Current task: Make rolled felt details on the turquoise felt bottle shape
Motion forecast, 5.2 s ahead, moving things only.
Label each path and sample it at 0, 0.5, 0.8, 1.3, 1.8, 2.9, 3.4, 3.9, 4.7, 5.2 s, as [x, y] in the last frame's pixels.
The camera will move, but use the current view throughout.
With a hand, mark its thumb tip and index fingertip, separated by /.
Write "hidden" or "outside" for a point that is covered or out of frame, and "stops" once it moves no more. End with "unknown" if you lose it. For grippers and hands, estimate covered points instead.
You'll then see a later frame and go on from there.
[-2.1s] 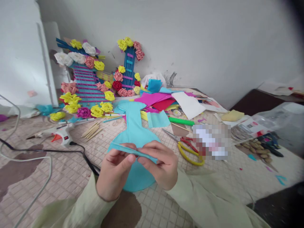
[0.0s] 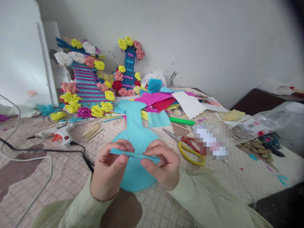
rolled turquoise felt strip: [135, 155] [137, 149] [131, 144] [129, 141] [130, 141] [125, 150] [125, 149] [129, 155] [130, 149] [130, 147]
wooden skewer: [181, 127] [181, 127] [181, 127] [178, 125] [183, 119] [136, 133] [138, 137] [139, 134] [140, 138] [139, 140]
left hand: [127, 156]/[125, 152] [133, 152]/[129, 147] [128, 144]/[124, 141] [127, 141]/[124, 137] [128, 141]/[124, 136] [122, 141]/[122, 137] [122, 143]/[122, 137] [129, 145]/[131, 135] [128, 142]/[126, 139] [126, 142]/[122, 139]
right hand: [141, 162]/[144, 160] [142, 156]/[145, 154] [137, 161]/[138, 141] [181, 128]/[179, 127] [193, 123]/[192, 123] [156, 142]/[152, 142] [159, 139]/[160, 144] [161, 136]/[161, 139] [160, 138]/[161, 142] [160, 140]/[161, 143]

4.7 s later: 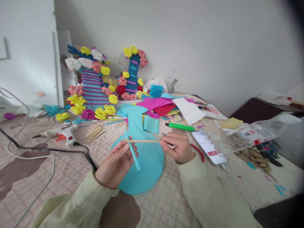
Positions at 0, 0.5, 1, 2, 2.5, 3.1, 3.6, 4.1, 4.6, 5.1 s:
rolled turquoise felt strip: [133, 151] [132, 149] [129, 147] [136, 154] [137, 158] [137, 158] [137, 155] [140, 155] [145, 165] [147, 158]
wooden skewer: [142, 141] [141, 144] [139, 148] [139, 147] [139, 143] [139, 137] [174, 116] [179, 124] [187, 135] [187, 135]
left hand: [131, 145]/[129, 141] [129, 145]/[125, 142] [126, 143]/[125, 136] [132, 150]/[132, 142] [136, 152]/[134, 147] [136, 151]/[135, 146] [136, 150]/[136, 143] [139, 152]/[138, 145] [145, 158]/[144, 154] [146, 156]/[147, 154]
right hand: [161, 142]/[161, 146] [161, 144]/[161, 148] [159, 147]/[159, 150] [159, 146]/[159, 149] [159, 144]/[159, 148] [160, 141]/[158, 143] [184, 127]/[183, 128] [171, 129]/[168, 129] [148, 150]/[145, 151] [150, 141]/[150, 145]

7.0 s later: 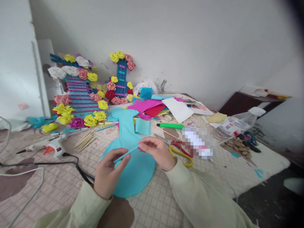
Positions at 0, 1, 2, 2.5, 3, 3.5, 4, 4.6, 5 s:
rolled turquoise felt strip: [127, 153] [122, 154] [89, 137] [108, 124] [111, 125] [113, 126] stops
scissors with yellow and red handles: [176, 148] [174, 147] [132, 137] [132, 143] [133, 142] stops
left hand: [128, 156]/[127, 152] [127, 153]/[125, 152] [91, 137]/[92, 135] [106, 120]/[109, 123] [111, 121]/[114, 124] [115, 123]/[116, 125] stops
right hand: [139, 146]/[138, 144] [175, 148]/[174, 145] [126, 141]/[124, 141] [125, 155]/[125, 149] [124, 154]/[127, 149] [126, 150]/[128, 149] [125, 150]/[128, 150] [126, 148]/[129, 153] [126, 148]/[132, 154]

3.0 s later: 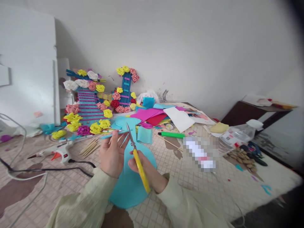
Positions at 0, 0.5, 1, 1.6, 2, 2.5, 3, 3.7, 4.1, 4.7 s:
rolled turquoise felt strip: [115, 134] [117, 136] [118, 136] [118, 136] [119, 136] [118, 136] [134, 144] [121, 131] [140, 149] [136, 148]
scissors with yellow and red handles: [135, 151] [136, 150] [136, 150] [136, 149] [136, 149] [137, 149] [159, 144] [176, 137] [161, 143] [166, 140]
left hand: [116, 131]/[119, 133] [119, 132]/[120, 135] [120, 132]/[120, 135] [120, 133]/[121, 134] [120, 133]/[120, 134] [120, 132]/[121, 135] [133, 140]/[134, 144] [126, 129]/[128, 137] [145, 152]/[138, 160] [142, 149]/[142, 148]
right hand: [127, 162]/[129, 157] [128, 159]/[130, 157] [127, 158]/[130, 159] [129, 157]/[131, 161] [129, 156]/[133, 162] [130, 155]/[134, 163] [141, 149]/[149, 145] [160, 135]/[162, 136] [144, 149]/[149, 143] [148, 143]/[153, 139]

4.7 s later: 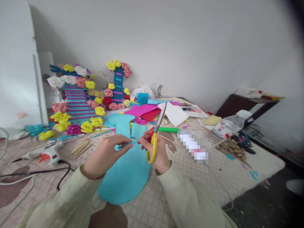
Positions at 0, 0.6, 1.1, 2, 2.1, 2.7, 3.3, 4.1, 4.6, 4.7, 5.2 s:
rolled turquoise felt strip: [127, 144] [130, 139] [129, 139] [107, 134] [107, 134] [108, 135] [109, 135] [109, 135] [108, 135] [108, 134] [102, 126]
scissors with yellow and red handles: [155, 134] [157, 134] [155, 135] [136, 146] [134, 148] [130, 150] [130, 150] [131, 150] [132, 149] [134, 147] [158, 141]
left hand: [133, 145]/[134, 144] [138, 143]/[138, 139] [135, 139]/[135, 138] [113, 130]/[118, 131] [112, 130]/[116, 132] [114, 131]/[117, 130] [115, 132]/[119, 130] [114, 131]/[117, 131] [114, 130]/[117, 130] [114, 129]/[117, 130] [109, 123]/[111, 123]
right hand: [140, 139]/[145, 134] [141, 138]/[144, 136] [139, 141]/[143, 135] [125, 160]/[128, 151] [123, 163]/[126, 154] [120, 166]/[125, 158] [122, 164]/[130, 162] [123, 161]/[132, 163] [125, 156]/[135, 163] [126, 153]/[136, 161] [156, 141]/[159, 141]

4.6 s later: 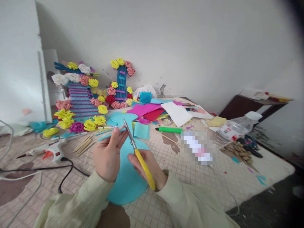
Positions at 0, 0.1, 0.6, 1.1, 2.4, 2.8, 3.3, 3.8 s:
rolled turquoise felt strip: [112, 134] [112, 133] [106, 124] [99, 144] [98, 148] [104, 149] hidden hidden
scissors with yellow and red handles: [136, 149] [138, 147] [162, 141] [164, 142] [161, 148] stops
left hand: [118, 129]/[121, 129] [118, 128]/[121, 129] [113, 122]/[114, 122] [106, 143]/[107, 145] [107, 149]/[108, 149] [112, 151]/[111, 151] [106, 142]/[108, 140] [105, 143]/[107, 139]
right hand: [128, 156]/[138, 163] [130, 153]/[139, 161] [159, 142]/[162, 141] [163, 141]/[163, 137] [154, 124]/[150, 124] [151, 128]/[150, 129] [24, 154]/[47, 152] [37, 118]/[42, 121]

